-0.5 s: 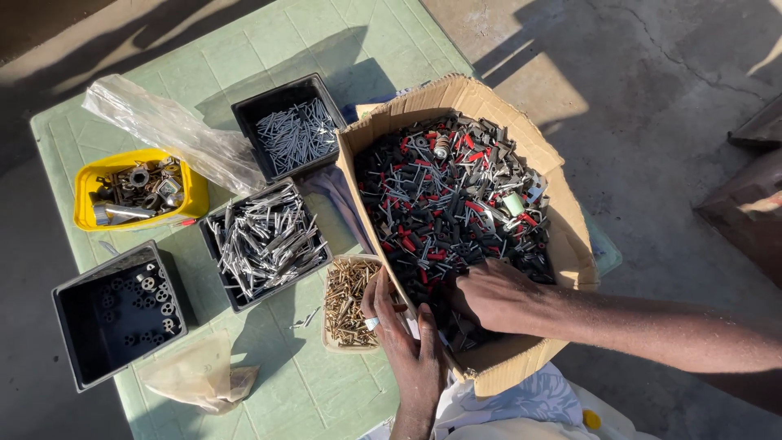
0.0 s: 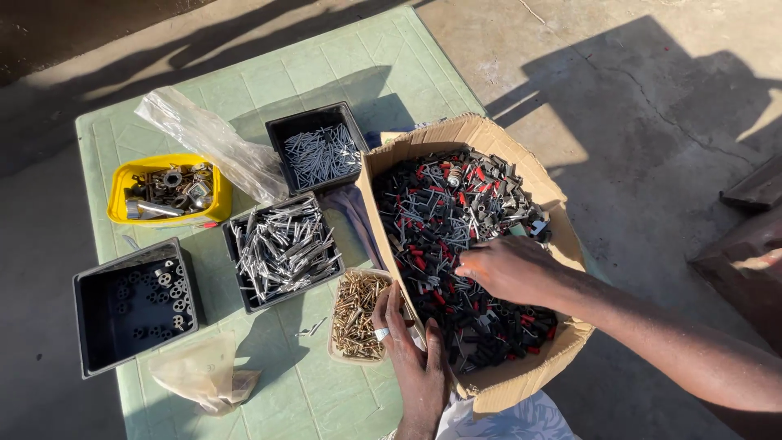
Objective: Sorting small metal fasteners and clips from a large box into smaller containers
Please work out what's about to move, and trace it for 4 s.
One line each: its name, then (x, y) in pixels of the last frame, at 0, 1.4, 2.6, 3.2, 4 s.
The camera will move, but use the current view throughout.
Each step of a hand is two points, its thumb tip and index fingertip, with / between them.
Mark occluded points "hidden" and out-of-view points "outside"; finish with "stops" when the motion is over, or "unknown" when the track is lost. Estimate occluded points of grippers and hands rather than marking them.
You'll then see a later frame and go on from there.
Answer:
right hand: (469, 263)/(489, 270) (467, 221)/(479, 215) (495, 256)/(504, 266) (468, 226)/(450, 216) (466, 233)/(463, 247)

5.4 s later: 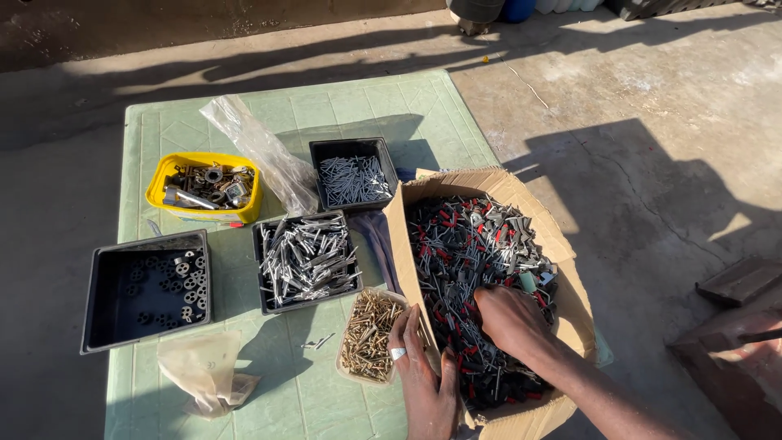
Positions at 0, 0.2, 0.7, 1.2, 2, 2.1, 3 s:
small brass screw: hidden hidden (470, 354) (489, 344) (449, 341) (446, 343) hidden
left hand: (444, 351)/(418, 307) (458, 352)/(422, 313) (486, 355)/(479, 348) (480, 334)/(478, 339) (430, 334)/(433, 346) (428, 335)/(437, 344) (478, 381)/(470, 389)
right hand: (496, 313)/(488, 313) (498, 309)/(495, 307) (494, 364)/(488, 352) (511, 358)/(505, 340) (532, 359)/(534, 350) (519, 342)/(518, 341) (526, 308)/(536, 309)

